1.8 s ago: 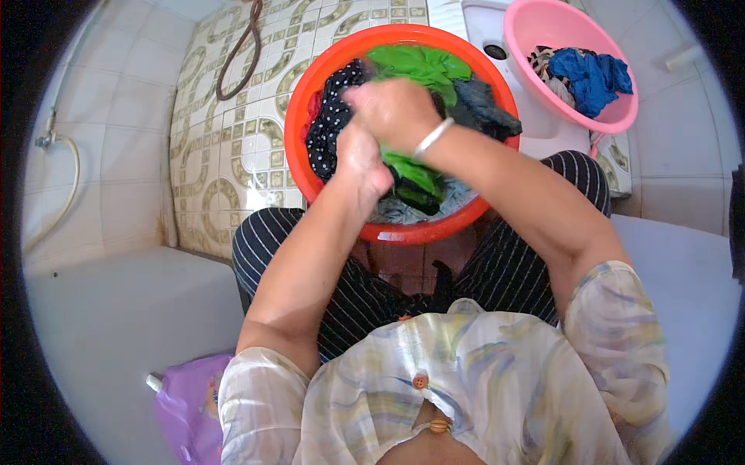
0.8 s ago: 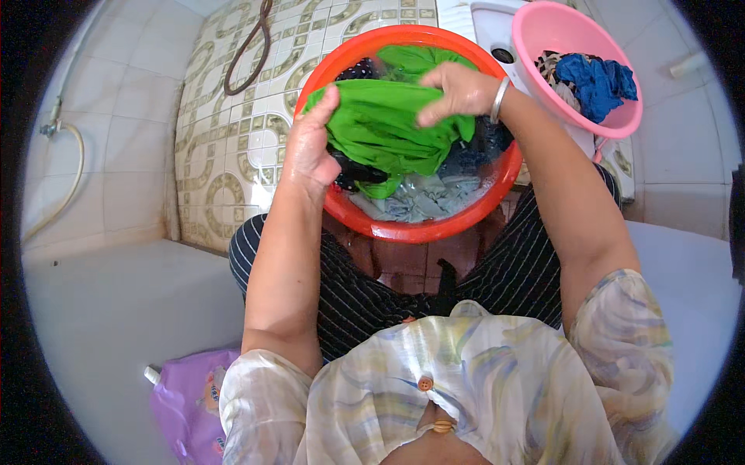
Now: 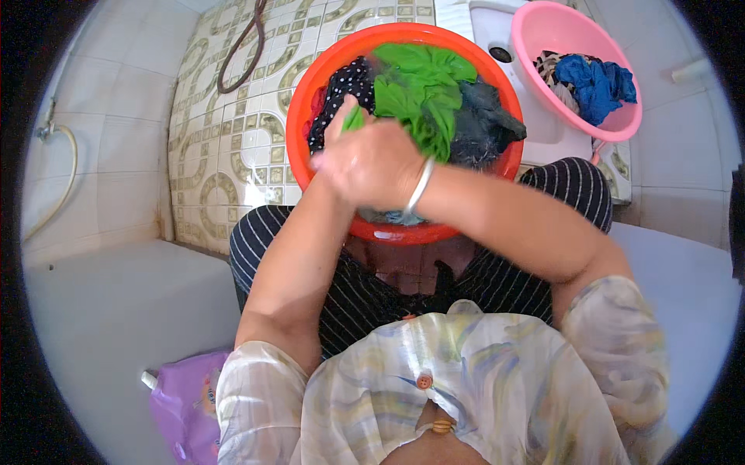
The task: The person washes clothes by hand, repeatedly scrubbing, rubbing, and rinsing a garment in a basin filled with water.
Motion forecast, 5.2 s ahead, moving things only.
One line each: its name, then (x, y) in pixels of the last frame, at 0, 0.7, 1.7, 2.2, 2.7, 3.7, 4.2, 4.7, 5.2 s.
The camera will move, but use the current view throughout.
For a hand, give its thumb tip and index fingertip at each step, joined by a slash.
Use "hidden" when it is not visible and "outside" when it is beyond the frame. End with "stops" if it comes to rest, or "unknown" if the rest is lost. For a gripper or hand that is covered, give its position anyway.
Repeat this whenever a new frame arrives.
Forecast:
green garment with black trim: (421, 95) (414, 138) (432, 84) (408, 126) (421, 101) (398, 130) (418, 96) (424, 91) (386, 131)
left hand: (368, 108)/(380, 116) (387, 127)/(395, 131) (373, 99)/(398, 105) (360, 92)/(381, 96) (355, 102)/(379, 108) (363, 103)/(371, 100) (340, 98)/(368, 94) (361, 101)/(388, 112) (318, 79)/(347, 78)
right hand: (340, 144)/(349, 144) (439, 131)/(450, 121) (369, 118)/(377, 121) (386, 79)/(385, 81) (341, 137)/(354, 139) (419, 89)/(414, 73) (348, 124)/(350, 113) (356, 131)/(366, 130) (413, 133)/(402, 109)

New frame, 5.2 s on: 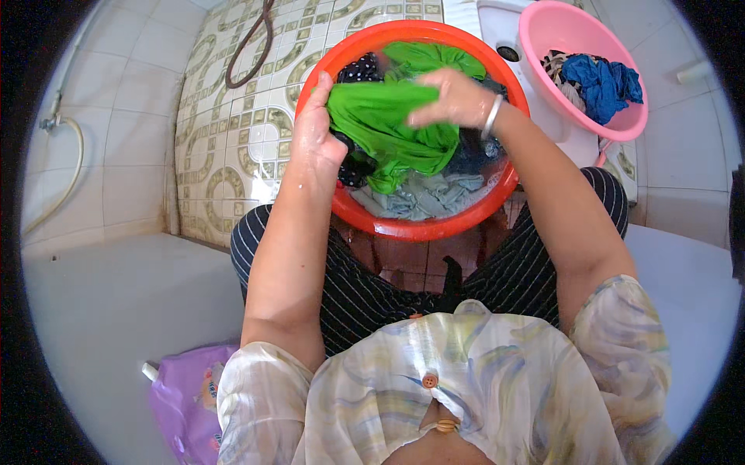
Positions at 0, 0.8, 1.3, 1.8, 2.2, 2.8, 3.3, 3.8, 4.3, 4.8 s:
green garment with black trim: (393, 126) (441, 73) (419, 101) (436, 81) (432, 141) (421, 114) (430, 94) (435, 107) (421, 102) (417, 141)
left hand: (326, 72)/(355, 72) (377, 89)/(399, 91) (370, 85)/(376, 88) (382, 92)/(410, 98) (399, 92)/(419, 97) (375, 78)/(407, 87) (370, 97)/(391, 94) (408, 143)/(404, 128) (352, 85)/(371, 77) (384, 85)/(406, 86)
right hand: (420, 127)/(409, 104) (376, 108)/(385, 112) (439, 30)/(419, 45) (376, 100)/(383, 103) (387, 82)/(400, 95) (415, 55)/(404, 67) (342, 144)/(351, 142) (466, 14)/(450, 37) (439, 71)/(427, 65) (380, 91)/(388, 97)

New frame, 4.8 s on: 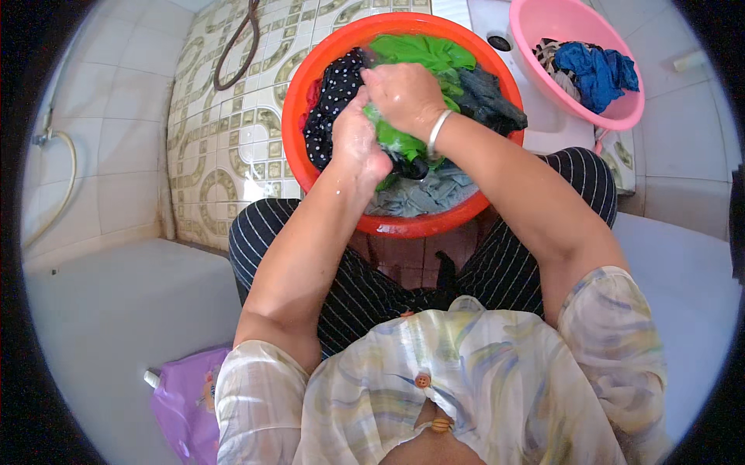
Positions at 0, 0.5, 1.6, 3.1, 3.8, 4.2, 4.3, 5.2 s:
green garment with black trim: (402, 137) (413, 99) (413, 64) (397, 117) (408, 85) (407, 86) (424, 84) (415, 95)
left hand: (364, 82)/(387, 82) (395, 130)/(387, 110) (373, 82)/(396, 79) (336, 70)/(382, 71) (341, 91)/(359, 83) (362, 88)/(384, 80) (366, 82)/(389, 78) (334, 96)/(359, 90)
right hand: (360, 88)/(369, 94) (440, 12)/(427, 30) (353, 98)/(367, 100) (413, 54)/(423, 52) (330, 139)/(317, 127) (332, 133)/(341, 132) (346, 115)/(355, 112) (319, 100)/(316, 99)

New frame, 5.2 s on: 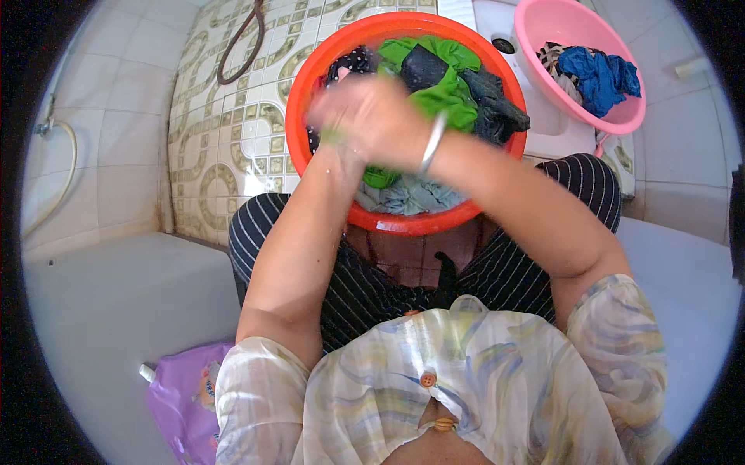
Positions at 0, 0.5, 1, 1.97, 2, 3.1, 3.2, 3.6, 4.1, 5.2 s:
green garment with black trim: (433, 91) (448, 68) (439, 101) (428, 120) (419, 118) (420, 126) (421, 129) (410, 123) (414, 105) (449, 77)
left hand: (351, 87)/(376, 82) (382, 77)/(410, 74) (335, 96)/(313, 112) (372, 64)/(398, 74) (361, 62)/(387, 74) (383, 103)/(383, 98) (381, 105)/(383, 100) (374, 118)/(372, 117) (324, 112)/(332, 103) (371, 82)/(398, 85)
right hand: (340, 87)/(335, 86) (366, 84)/(384, 91) (347, 82)/(348, 83) (406, 57)/(403, 73) (405, 54)/(398, 78) (418, 81)/(419, 84) (420, 104)/(423, 101) (430, 112)/(432, 105) (460, 44)/(442, 42) (360, 91)/(373, 96)

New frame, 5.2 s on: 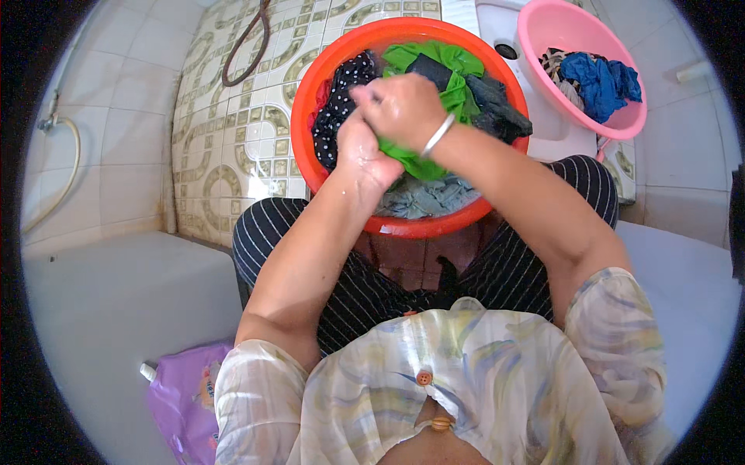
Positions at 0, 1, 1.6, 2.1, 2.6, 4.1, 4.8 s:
green garment with black trim: (442, 84) (392, 92) (419, 94) (411, 112) (403, 118) (424, 92) (413, 95)
left hand: (365, 90)/(393, 93) (306, 86)/(339, 75) (358, 88)/(384, 87) (331, 90)/(344, 94) (359, 109)/(368, 112) (356, 93)/(375, 85) (365, 77)/(370, 75)
right hand: (355, 100)/(367, 104) (432, 59)/(417, 35) (337, 151)/(345, 151) (451, 72)/(449, 65) (429, 110)/(423, 97) (322, 158)/(331, 152) (436, 35)/(441, 56)

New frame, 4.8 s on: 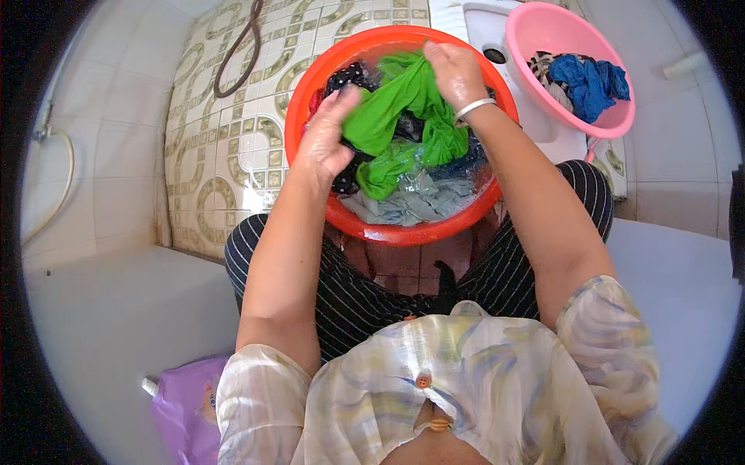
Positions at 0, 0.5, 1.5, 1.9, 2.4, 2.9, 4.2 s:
green garment with black trim: (405, 105) (391, 117) (391, 125) (387, 115) (410, 95) (397, 144) (408, 106)
left hand: (358, 88)/(363, 86) (319, 104)/(334, 94) (349, 79)/(370, 87) (348, 96)/(352, 91) (333, 112)/(354, 107) (390, 142)/(389, 126) (330, 107)/(351, 98)
right hand: (427, 44)/(432, 65) (421, 152)/(410, 134) (384, 78)/(399, 87) (375, 90)/(366, 68) (320, 140)/(338, 141) (355, 101)/(370, 106) (301, 172)/(306, 162)

